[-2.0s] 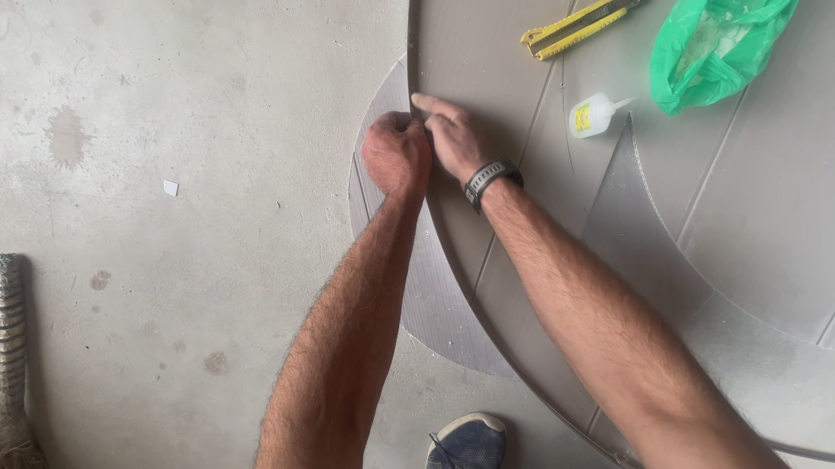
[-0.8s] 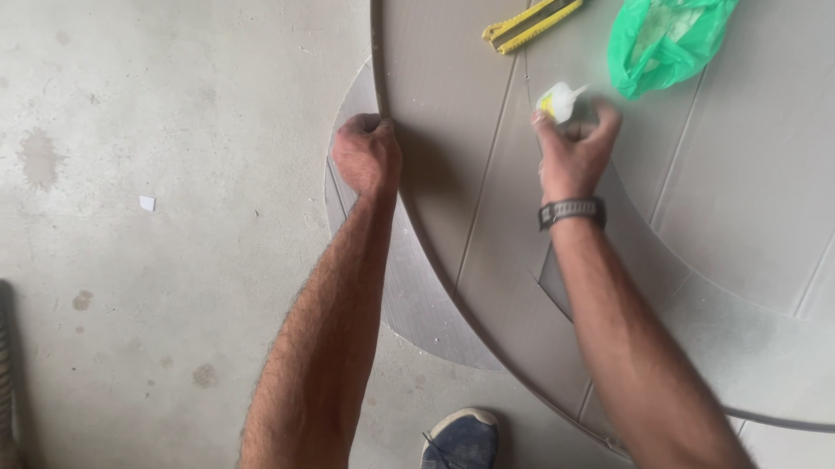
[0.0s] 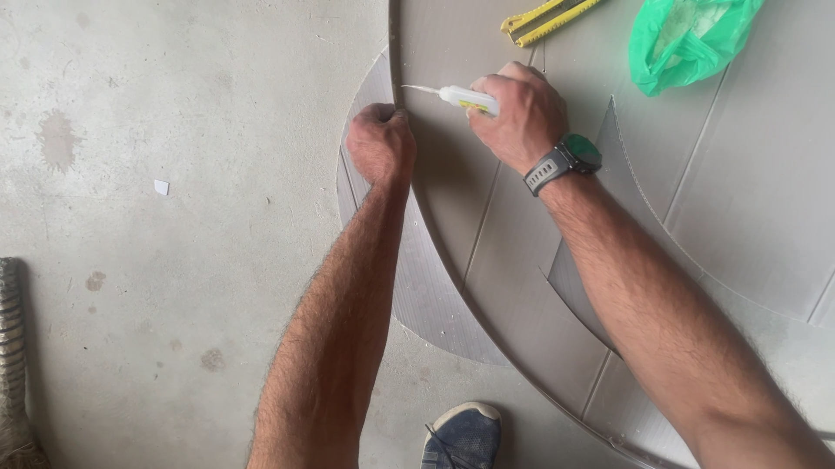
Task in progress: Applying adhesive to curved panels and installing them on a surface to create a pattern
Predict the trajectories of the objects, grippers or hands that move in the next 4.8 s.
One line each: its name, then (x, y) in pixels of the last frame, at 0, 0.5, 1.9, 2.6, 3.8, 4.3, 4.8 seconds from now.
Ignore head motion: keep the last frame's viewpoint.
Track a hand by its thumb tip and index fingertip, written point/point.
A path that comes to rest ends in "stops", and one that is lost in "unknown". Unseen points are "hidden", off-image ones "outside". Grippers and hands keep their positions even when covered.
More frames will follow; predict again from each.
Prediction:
small white glue bottle with yellow label: (470, 100) (458, 99) (460, 97) (543, 121) (521, 146) stops
right hand: (476, 109)/(478, 95) (468, 106)/(466, 92) (469, 104)/(472, 93) (523, 128)/(558, 113) (432, 169)/(425, 146) (417, 178)/(406, 155) (414, 189)/(405, 141)

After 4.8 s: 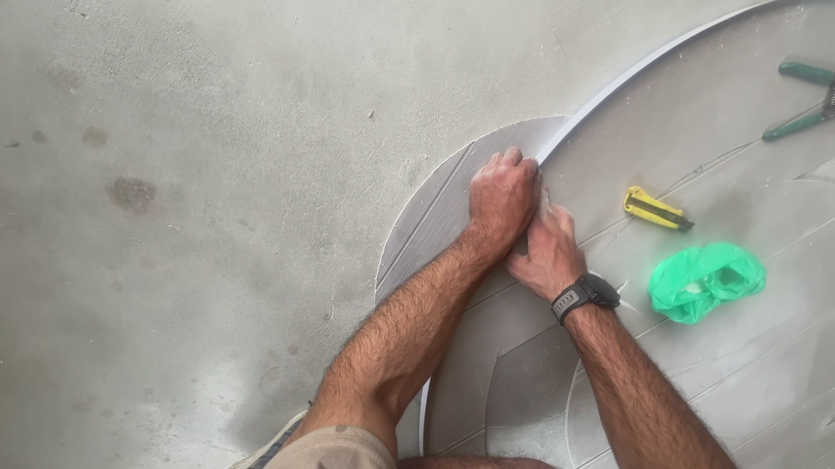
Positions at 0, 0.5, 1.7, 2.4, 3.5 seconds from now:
left hand: (534, 174)/(528, 180) (527, 172)/(532, 172) (493, 233)/(490, 221) (501, 229)/(491, 216) (495, 226)/(493, 205)
right hand: (499, 242)/(517, 197) (498, 246)/(518, 201) (503, 241)/(510, 197) (488, 284)/(485, 245) (486, 283)/(485, 248)

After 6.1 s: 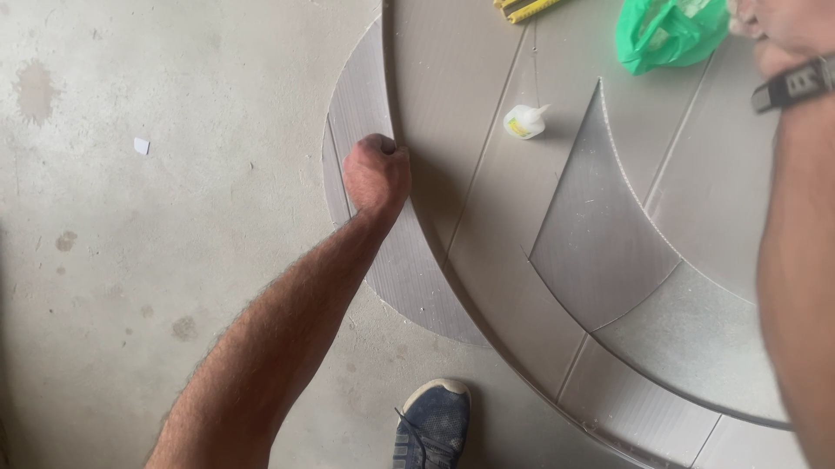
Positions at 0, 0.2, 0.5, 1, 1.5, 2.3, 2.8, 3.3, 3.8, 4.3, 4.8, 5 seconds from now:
small white glue bottle with yellow label: (524, 122) (524, 122) (524, 122) (524, 122) (524, 122) (524, 122) (524, 122) (527, 120) (485, 143) (469, 146) (459, 144) (457, 145)

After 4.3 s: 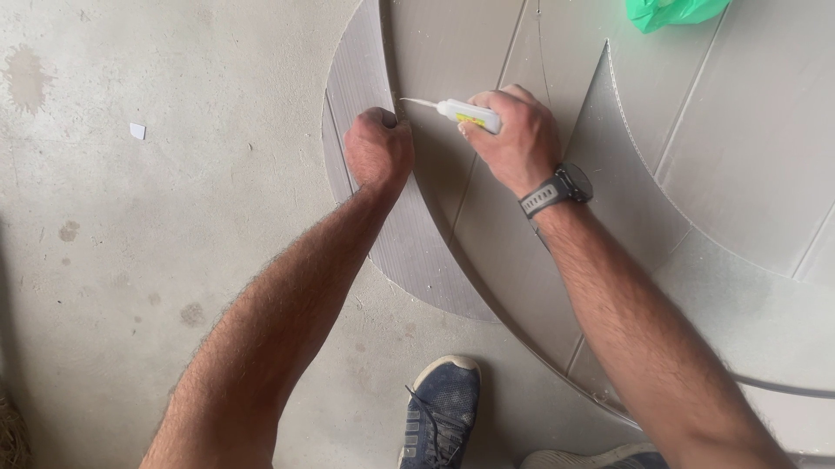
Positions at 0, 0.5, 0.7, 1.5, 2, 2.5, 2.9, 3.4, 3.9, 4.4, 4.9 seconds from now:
small white glue bottle with yellow label: (471, 116) (460, 115) (459, 115) (458, 112) (454, 109) (454, 105) (452, 101) (452, 100) (454, 100) stops
right hand: (467, 125)/(475, 109) (459, 124)/(464, 109) (459, 124)/(465, 111) (460, 121)/(466, 109) (458, 116)/(465, 104) (458, 114)/(465, 101) (455, 110)/(463, 98) (453, 108)/(463, 95) (456, 109)/(464, 98) (459, 109)/(470, 96) (459, 115)/(467, 103)

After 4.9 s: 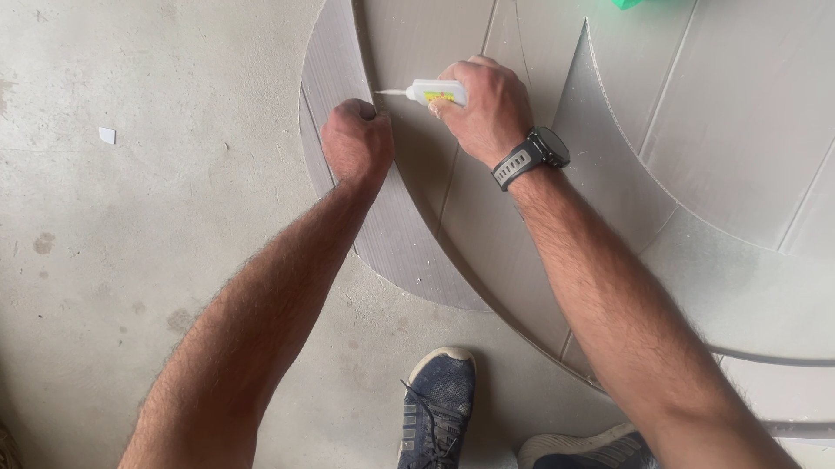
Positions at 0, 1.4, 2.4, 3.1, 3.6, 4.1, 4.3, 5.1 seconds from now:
small white glue bottle with yellow label: (437, 92) (497, 130) (491, 136) (493, 138) (479, 216) (494, 263) (480, 268) (433, 269)
left hand: (372, 127)/(376, 132) (380, 119)/(379, 119) (361, 94)/(371, 98) (379, 115)/(377, 123) (480, 151)/(488, 128) (430, 163)/(431, 162) (402, 173)/(424, 129) (303, 216)/(315, 223)
right hand: (439, 103)/(446, 91) (484, 138)/(513, 121) (479, 144)/(506, 133) (484, 147)/(505, 136) (482, 229)/(483, 193) (483, 225)/(475, 201) (463, 233)/(459, 202) (388, 276)/(399, 222)

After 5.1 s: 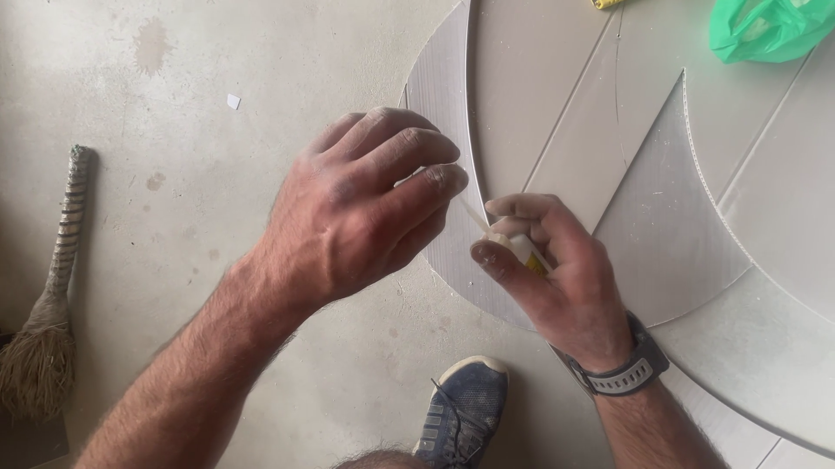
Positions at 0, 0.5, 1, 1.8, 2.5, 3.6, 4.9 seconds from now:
small white glue bottle with yellow label: (523, 257) (524, 290) (545, 287) (542, 292) (536, 298) (422, 263) (243, 86)
left hand: (449, 174)/(455, 182) (393, 129)/(391, 149) (384, 195)/(349, 236) (468, 224)/(462, 240) (289, 93)/(302, 123) (391, 246)/(414, 221) (230, 330)/(192, 337)
right hand: (484, 253)/(497, 212) (484, 293)/(501, 276) (496, 281)/(524, 265) (491, 289)/(515, 266) (489, 289)/(517, 283) (416, 293)/(428, 246) (245, 93)/(243, 79)

